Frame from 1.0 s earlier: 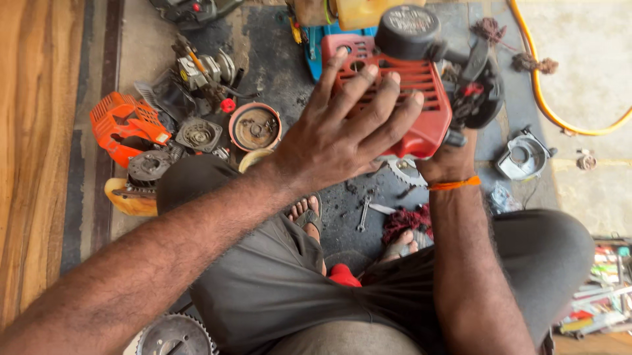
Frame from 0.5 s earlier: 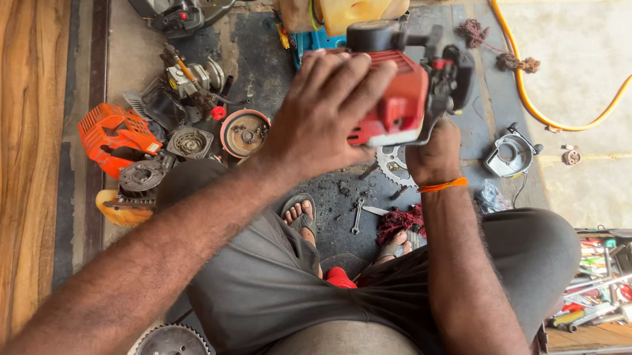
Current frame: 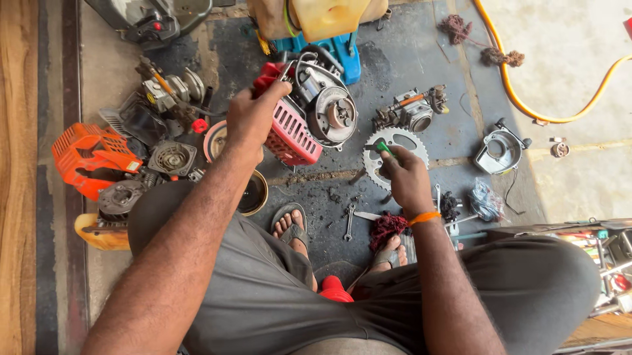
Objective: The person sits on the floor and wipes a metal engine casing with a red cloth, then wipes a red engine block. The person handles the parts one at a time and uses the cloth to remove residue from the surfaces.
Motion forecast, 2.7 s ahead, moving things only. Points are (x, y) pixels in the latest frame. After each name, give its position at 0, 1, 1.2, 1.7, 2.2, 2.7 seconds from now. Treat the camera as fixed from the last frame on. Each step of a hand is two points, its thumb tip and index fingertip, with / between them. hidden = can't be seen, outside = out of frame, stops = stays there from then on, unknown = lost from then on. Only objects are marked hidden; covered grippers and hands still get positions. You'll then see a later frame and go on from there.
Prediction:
red engine block: (307, 106) (317, 121) (319, 122) (329, 125) (419, 150) (415, 156)
small green-handled tool: (381, 147) (377, 152) (370, 173) (421, 169) (377, 240) (379, 226)
left hand: (292, 79)/(285, 89) (291, 104)/(291, 98) (293, 106)/(292, 98) (312, 108)/(304, 102) (427, 151)/(417, 107) (414, 166)/(416, 116)
right hand: (380, 141)/(375, 140) (378, 159)/(379, 156) (375, 175)/(373, 173) (410, 164)/(409, 163) (368, 238)/(371, 231) (569, 275)/(614, 257)

